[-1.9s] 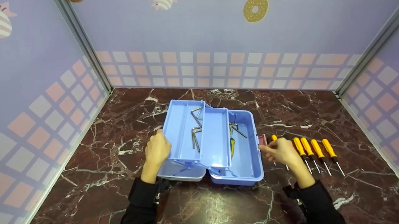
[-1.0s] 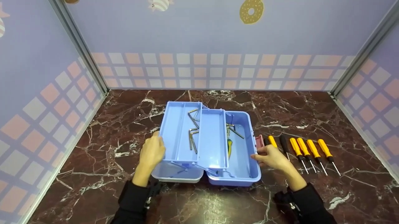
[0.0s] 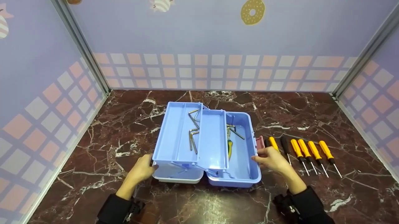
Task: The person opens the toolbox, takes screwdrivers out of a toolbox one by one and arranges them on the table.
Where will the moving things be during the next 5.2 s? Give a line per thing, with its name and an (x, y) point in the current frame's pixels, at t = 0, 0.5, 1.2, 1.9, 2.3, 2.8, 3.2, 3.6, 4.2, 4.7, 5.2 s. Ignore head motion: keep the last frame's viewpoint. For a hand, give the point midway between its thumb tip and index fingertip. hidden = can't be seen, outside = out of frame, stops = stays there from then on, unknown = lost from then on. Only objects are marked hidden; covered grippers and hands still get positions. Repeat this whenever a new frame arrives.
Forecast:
blue toolbox with white lid and pink handle: (208, 145) (209, 143) (214, 140) (223, 139) (224, 138) (225, 138) (225, 137) (228, 137) (231, 140) (234, 142) (235, 144)
left hand: (156, 160) (153, 151) (174, 130) (215, 130) (230, 133) (240, 139) (251, 145) (225, 130) (208, 131) (215, 134) (217, 136)
right hand: (250, 157) (250, 157) (252, 158) (250, 155) (254, 150) (249, 130) (246, 130) (247, 132) (252, 140) (253, 150) (257, 148)

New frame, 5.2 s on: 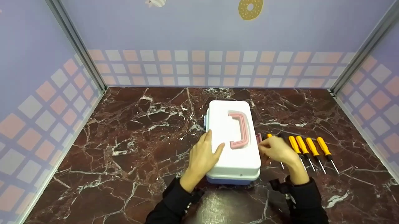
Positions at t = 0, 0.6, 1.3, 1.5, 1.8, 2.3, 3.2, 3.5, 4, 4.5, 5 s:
left hand: (215, 134) (214, 134) (214, 134) (215, 134) (215, 134) (215, 134) (215, 134) (215, 134) (234, 145) (245, 160) (236, 157)
right hand: (255, 146) (263, 134) (253, 134) (252, 133) (250, 132) (252, 131) (252, 135) (251, 133) (246, 106) (236, 101) (240, 102)

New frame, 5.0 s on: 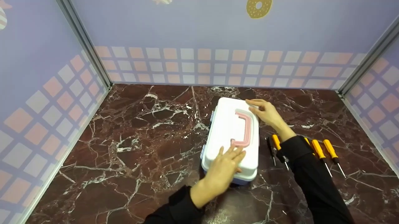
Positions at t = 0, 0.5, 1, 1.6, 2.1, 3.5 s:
blue toolbox with white lid and pink handle: (232, 140) (230, 132) (230, 131) (229, 130) (232, 129) (232, 105)
left hand: (240, 158) (210, 142) (203, 134) (213, 140) (205, 132) (207, 102)
right hand: (246, 102) (263, 112) (261, 121) (252, 124) (253, 131) (253, 107)

